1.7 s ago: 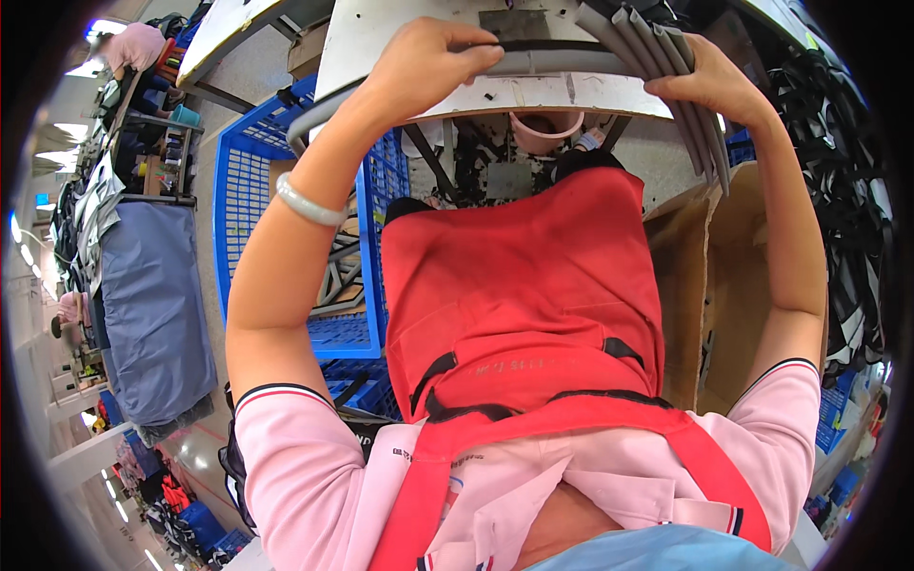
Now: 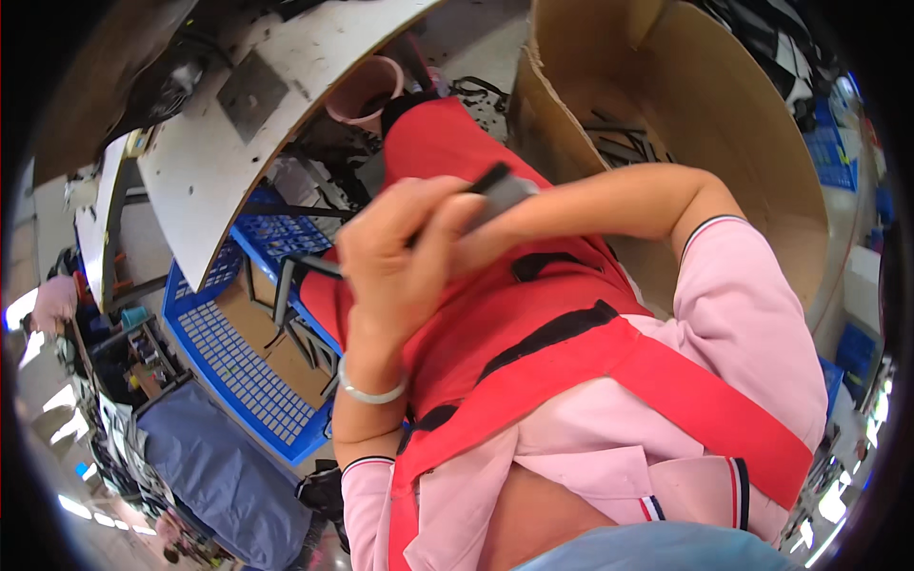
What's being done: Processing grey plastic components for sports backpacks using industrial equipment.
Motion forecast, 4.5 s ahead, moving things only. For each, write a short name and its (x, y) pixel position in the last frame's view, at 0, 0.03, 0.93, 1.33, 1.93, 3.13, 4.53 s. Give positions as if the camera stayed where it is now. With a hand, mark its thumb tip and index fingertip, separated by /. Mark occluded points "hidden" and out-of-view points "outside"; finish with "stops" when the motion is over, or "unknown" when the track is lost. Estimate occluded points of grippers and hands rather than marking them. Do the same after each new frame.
long chain of grey plastic strips: (464, 211) (460, 214) (305, 251) (238, 162) (219, 103) (226, 127) (243, 193)
bundle of grey plastic strips: hidden hidden hidden hidden hidden (289, 35) (290, 60)
left hand: (458, 203)/(454, 192) (450, 205)/(443, 192) (302, 238)/(319, 224) (225, 159)/(222, 155) (203, 106)/(210, 103) (214, 134)/(221, 130) (243, 169)/(261, 184)
right hand: (411, 287)/(394, 276) (401, 284)/(387, 275) (358, 210)/(295, 199) (302, 98)/(279, 78) (257, 58)/(240, 33) (292, 63)/(273, 31) (299, 77)/(269, 56)

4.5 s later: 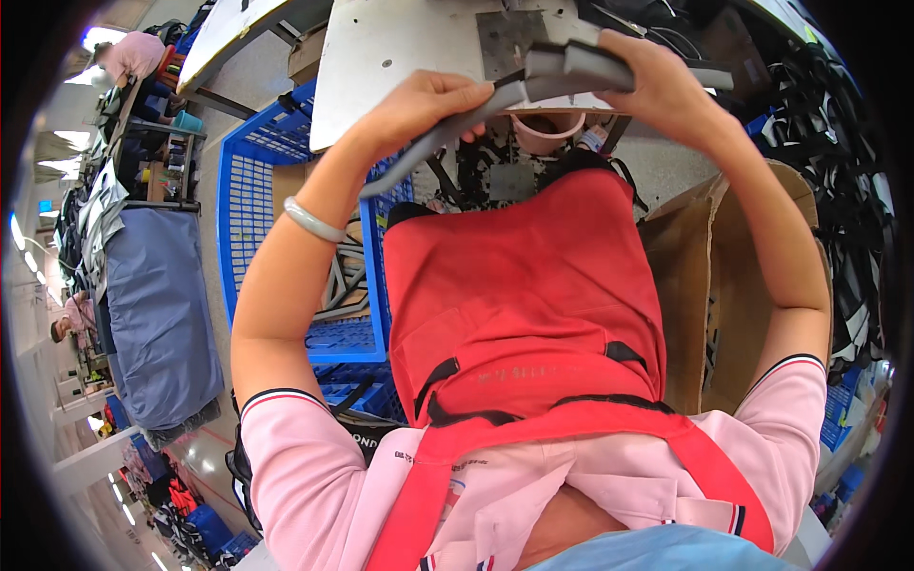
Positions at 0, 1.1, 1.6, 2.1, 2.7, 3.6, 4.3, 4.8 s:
long chain of grey plastic strips: (471, 114) (490, 19) (447, 180) (508, 42) (499, 13) (502, 64) (515, 20) (494, 16)
bundle of grey plastic strips: (607, 69) (613, 8) (575, 125) (637, 34) (639, 13) (671, 63) (690, 34) (674, 29)
left hand: (493, 98)/(489, 122) (464, 10)/(465, 14) (556, 77)/(547, 84) (495, 36)/(485, 40) (484, 0)/(478, 21) (486, 57)/(481, 64) (474, 19)/(473, 19) (461, 9)/(459, 15)
right hand: (601, 86)/(596, 47) (593, 28)/outside (520, 155)/(509, 137) (633, 59)/(629, 5) (629, 34)/outside (656, 81)/(644, 47) (653, 51)/(635, 18) (644, 39)/(640, 16)

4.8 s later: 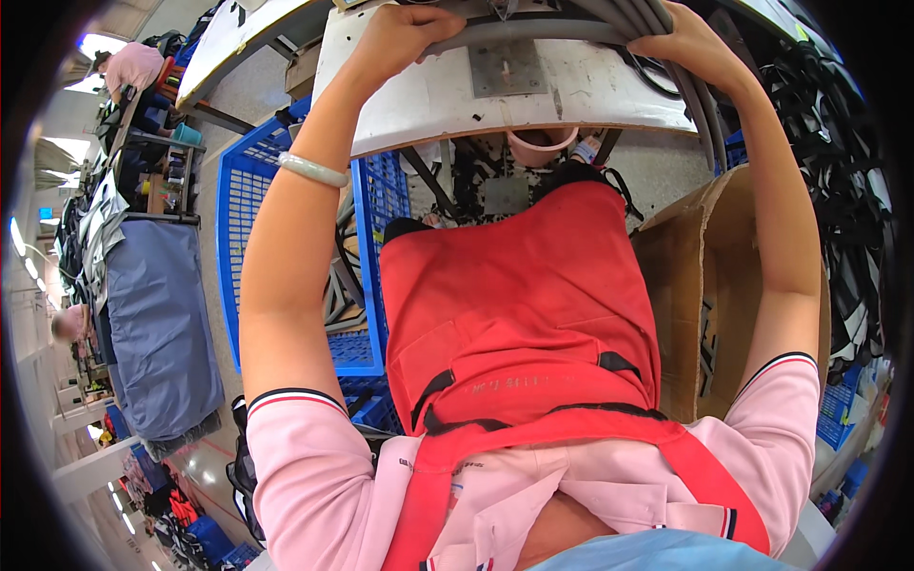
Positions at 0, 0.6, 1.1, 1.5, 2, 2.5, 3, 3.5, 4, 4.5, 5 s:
black-handled scissors: (654, 76) (654, 76) (654, 76) (654, 76) (626, 70) (535, 218) (545, 214) (643, 80) (651, 85) stops
long chain of grey plastic strips: (486, 31) (486, 30) (413, 101) (436, 107) (472, 167) (481, 188) (479, 194) (490, 198) (509, 250) (531, 223) (511, 57)
bundle of grey plastic strips: (663, 40) (674, 48) (801, 205) (709, 352) hidden hidden hidden hidden hidden hidden hidden
left hand: (453, 25)/(451, 31) (453, 22)/(456, 24) (407, 90)/(410, 93) (424, 103)/(425, 108) (462, 161)/(468, 162) (468, 179)/(471, 180) (472, 185)/(473, 183) (481, 191)/(483, 189) (492, 248)/(486, 241) (528, 219)/(533, 219) (503, 54)/(496, 51)
right hand: (634, 51)/(631, 27) (644, 47)/(640, 22) (795, 212)/(795, 167) (717, 149)/(713, 138) (661, 81)/(656, 61) (562, 250)/(572, 186) (563, 239)/(578, 202) (651, 88)/(658, 57) (682, 156)/(679, 140) (582, 217)/(574, 190) (567, 66)/(563, 37)

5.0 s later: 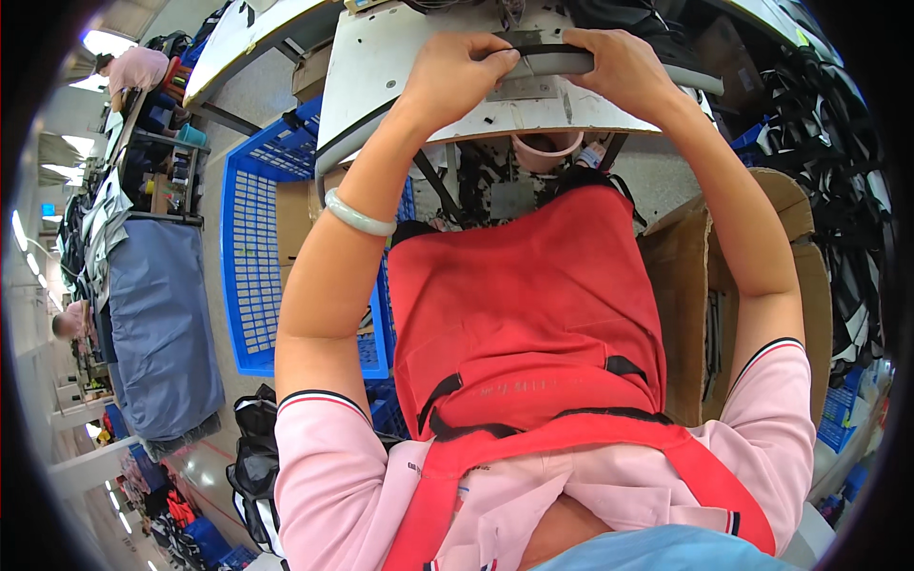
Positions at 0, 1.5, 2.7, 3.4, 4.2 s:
long chain of grey plastic strips: (521, 63) (520, 82) (460, 27) (511, 86) (503, 36)
bundle of grey plastic strips: hidden (632, 84) (621, 29) (621, 67) (612, 24)
left hand: (514, 59)/(507, 57) (503, 80)/(492, 84) (449, 8)/(454, 26) (502, 81)/(496, 90) (480, 33)/(477, 34)
right hand: (575, 73)/(570, 44) (601, 96)/(606, 55) (604, 44)/(624, 13) (614, 85)/(619, 33) (598, 48)/(608, 7)

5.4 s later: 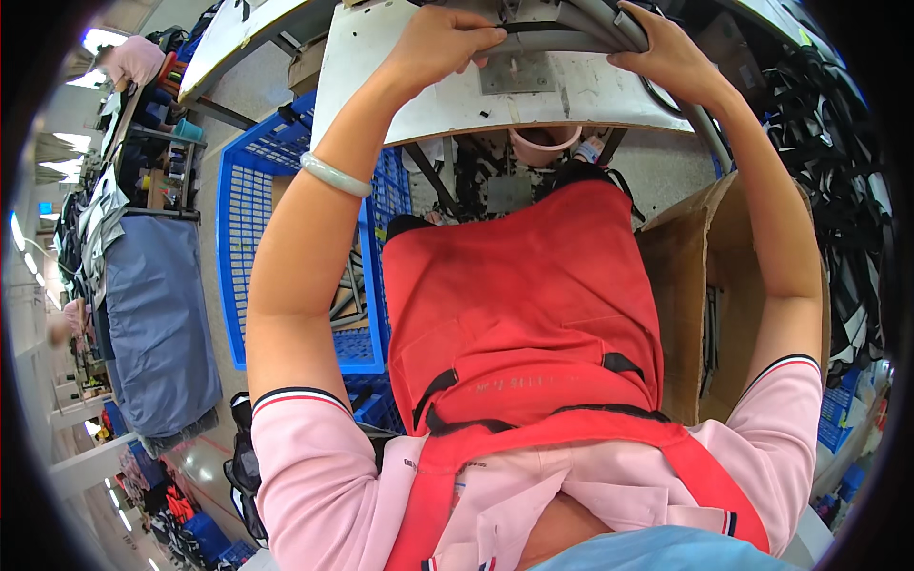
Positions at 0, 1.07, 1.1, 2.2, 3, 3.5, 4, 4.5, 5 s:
long chain of grey plastic strips: (517, 39) (447, 164) (461, 147) (502, 26) (629, 305) (619, 240) (558, 294) (518, 78) (511, 39)
bundle of grey plastic strips: (638, 46) (570, 113) (592, 97) (657, 61) (757, 350) hidden hidden hidden hidden
left hand: (501, 38)/(492, 41) (501, 104)/(494, 121) (505, 107)/(499, 124) (480, 18)/(481, 32) (635, 297)/(638, 280) (571, 276)/(569, 275) (546, 292)/(546, 294) (508, 73)/(497, 76) (497, 35)/(491, 39)
right hand: (616, 59)/(624, 4) (583, 132)/(562, 93) (597, 128)/(579, 82) (628, 49)/(628, 24) (568, 339)/(564, 305) (643, 315)/(631, 301) (591, 302)/(588, 275) (590, 83)/(580, 48) (573, 46)/(568, 14)

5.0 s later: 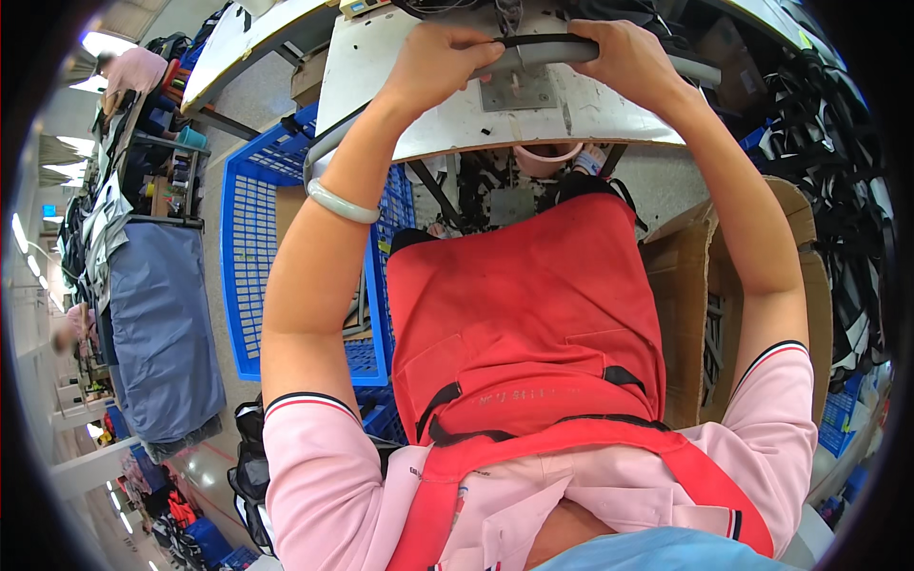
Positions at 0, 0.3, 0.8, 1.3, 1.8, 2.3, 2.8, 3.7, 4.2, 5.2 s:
long chain of grey plastic strips: (514, 53) (486, 28) (433, 206) (515, 65) (511, 42) (484, 216) (514, 79) (449, 134) (475, 156) (497, 48)
bundle of grey plastic strips: hidden hidden (596, 154) (630, 69) (630, 48) (578, 163) (631, 63) (622, 71) (624, 106) (630, 42)
left hand: (500, 50)/(493, 53) (481, 34)/(477, 35) (550, 99)/(543, 107) (508, 62)/(501, 66) (504, 37)/(504, 42) (570, 100)/(558, 108) (494, 78)/(485, 79) (490, 58)/(485, 59) (492, 141)/(493, 165) (480, 41)/(478, 45)
right hand: (576, 60)/(571, 26) (582, 44)/(576, 14) (522, 181)/(518, 160) (610, 80)/(613, 48) (605, 59)/(611, 31) (521, 192)/(507, 182) (627, 94)/(635, 46) (625, 102)/(626, 62) (629, 128)/(630, 89) (624, 63)/(627, 17)

